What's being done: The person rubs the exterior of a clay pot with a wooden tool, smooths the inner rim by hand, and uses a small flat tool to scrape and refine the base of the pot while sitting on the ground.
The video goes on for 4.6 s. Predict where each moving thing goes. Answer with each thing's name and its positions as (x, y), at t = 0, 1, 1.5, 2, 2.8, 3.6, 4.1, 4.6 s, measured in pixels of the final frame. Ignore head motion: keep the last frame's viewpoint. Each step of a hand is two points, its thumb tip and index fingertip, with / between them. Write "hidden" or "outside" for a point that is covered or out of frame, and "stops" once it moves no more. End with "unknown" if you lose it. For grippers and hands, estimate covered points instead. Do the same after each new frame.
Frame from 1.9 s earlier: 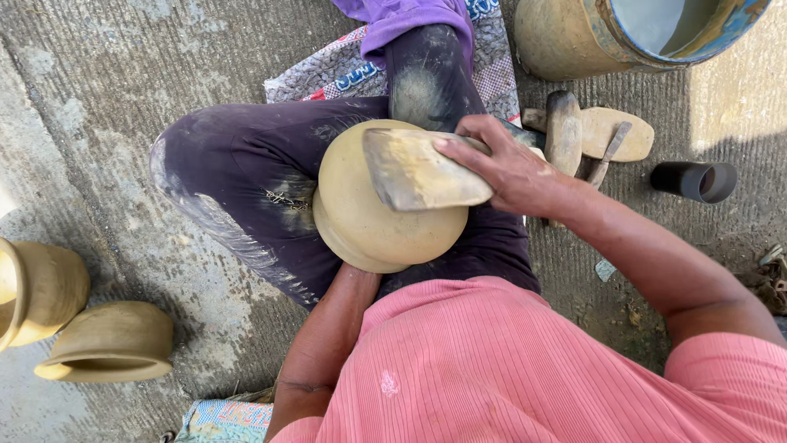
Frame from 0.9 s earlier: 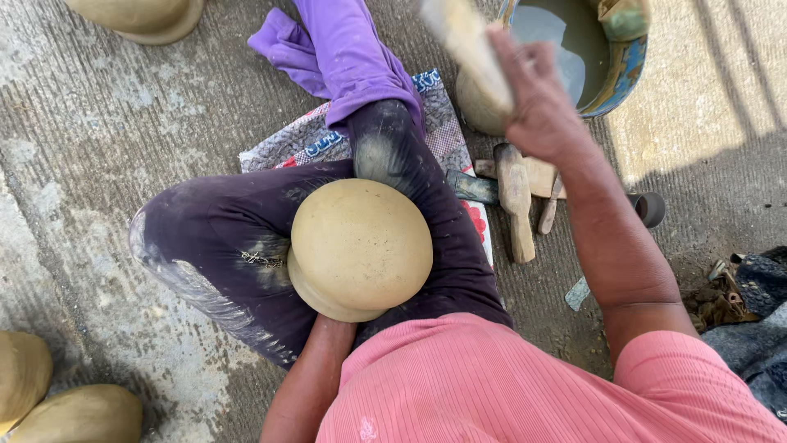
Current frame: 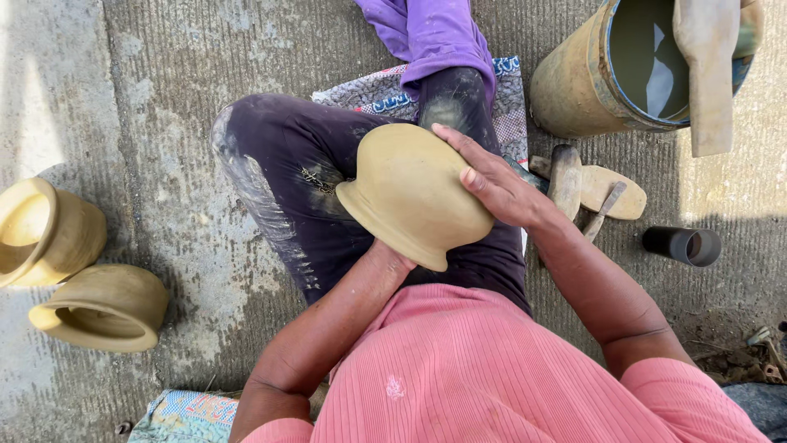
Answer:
round tan clay pot: (416, 194) (418, 206) (420, 200) (427, 208) (423, 204) (423, 206) (421, 203) (425, 196)
right hand: (461, 180)/(439, 131) (473, 140)/(431, 126) (464, 164)/(435, 133) (469, 167)/(435, 129) (475, 173)/(437, 122) (482, 172)/(442, 127) (483, 140)/(441, 103) (473, 156)/(436, 129)

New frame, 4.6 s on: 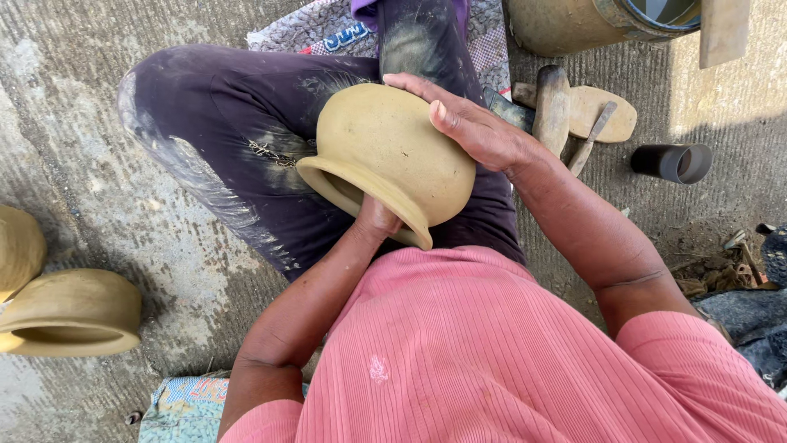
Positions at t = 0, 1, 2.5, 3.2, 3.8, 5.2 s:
round tan clay pot: (390, 162) (387, 164) (392, 161) (388, 159) (391, 156) (363, 210)
left hand: (382, 157)/(411, 143) (430, 191)/(428, 129) (225, 245)/(223, 243) (335, 203)/(335, 177) (393, 246)/(397, 242) (256, 285)/(327, 192)
right hand: (437, 113)/(391, 81) (440, 113)/(390, 87) (448, 96)/(395, 87) (435, 98)/(397, 95) (438, 98)/(396, 81) (414, 98)/(374, 95)

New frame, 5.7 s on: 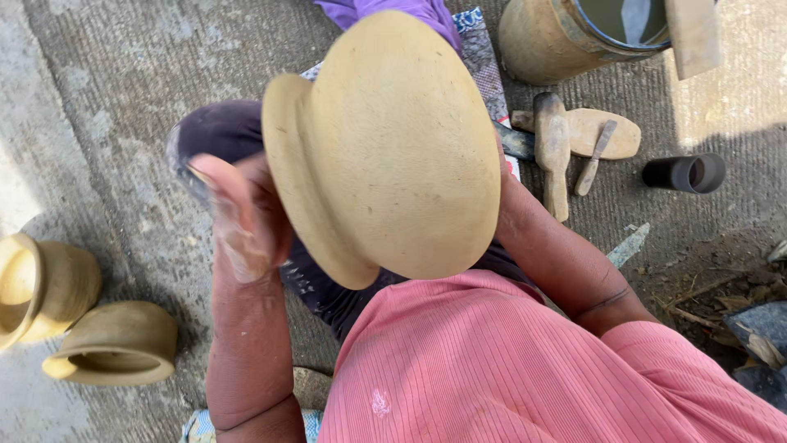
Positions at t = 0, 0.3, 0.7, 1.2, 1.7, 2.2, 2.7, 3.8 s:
round tan clay pot: (384, 150) (373, 133) (379, 145) (377, 158) (385, 163) (386, 164) (387, 147) (392, 157)
small dark flat scraper: (514, 141) (514, 141) (514, 141) (534, 114) outside outside (548, 25) (453, 213)
left hand: (211, 179)/(319, 157) (270, 119)/(365, 112) (319, 121)/(390, 119) (328, 122)/(388, 121) (336, 125)/(391, 122) (338, 127)/(389, 123) (336, 128)/(385, 119) (348, 138)/(388, 128)
right hand: (463, 103)/(417, 106) (500, 88)/(453, 60) (528, 138)/(513, 113) (529, 123)/(539, 97) outside outside (555, 44)/(555, 15) (484, 181)/(471, 173)

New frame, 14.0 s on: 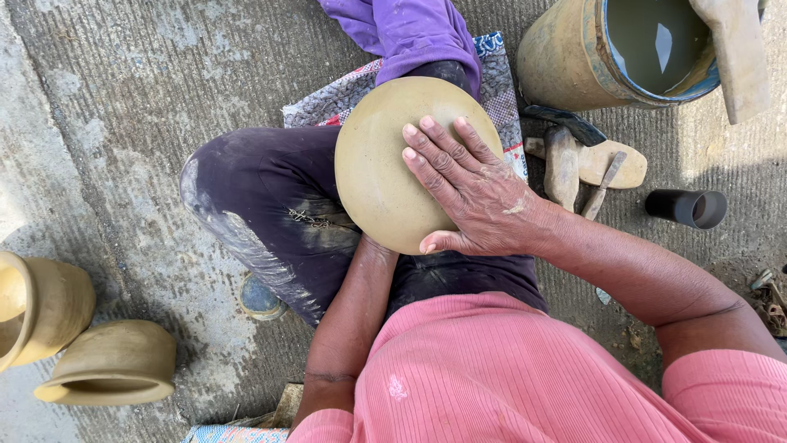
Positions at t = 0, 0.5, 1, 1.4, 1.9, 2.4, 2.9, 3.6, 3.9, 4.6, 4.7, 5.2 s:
round tan clay pot: hidden hidden (432, 138) (465, 134) (538, 199) (509, 205) (420, 74) (58, 23) (70, 11) (78, 16) stops
right hand: (422, 253)/(410, 150) (502, 184)/(528, 84) (533, 116)/(477, 105) (514, 85)/(461, 71) (578, 60)/(513, 67) (556, 63)/(495, 99) outside outside (105, 13)/outside (97, 29)/outside (81, 22)/outside (92, 18)/outside

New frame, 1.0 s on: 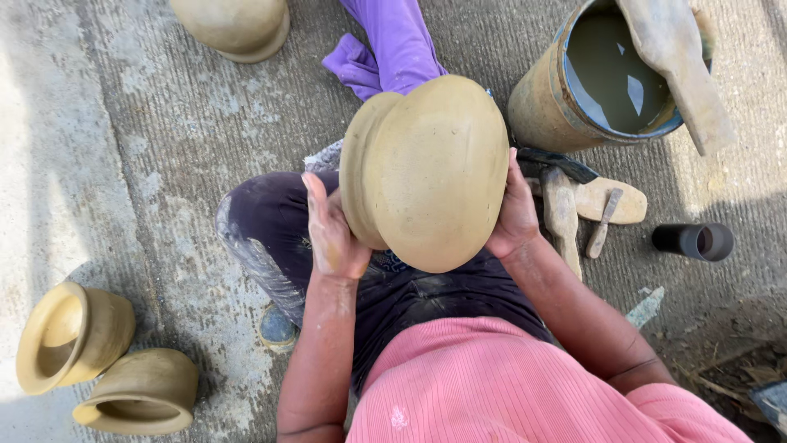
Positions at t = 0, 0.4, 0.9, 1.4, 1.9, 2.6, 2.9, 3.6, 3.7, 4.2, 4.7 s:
round tan clay pot: (425, 174) (449, 167) (503, 215) (484, 224) (388, 112) (132, 93) (142, 84) stops
right hand: (510, 151)/(463, 144) (493, 127)/(447, 117) (525, 101)/(463, 105) (512, 104)/(454, 131) (440, 12)/(325, 39) (156, 63)/(186, 62) (167, 84)/(197, 64) (160, 96)/(141, 31) (149, 92)/(118, 31) (157, 89)/(136, 43) (314, 100)/(291, 43)

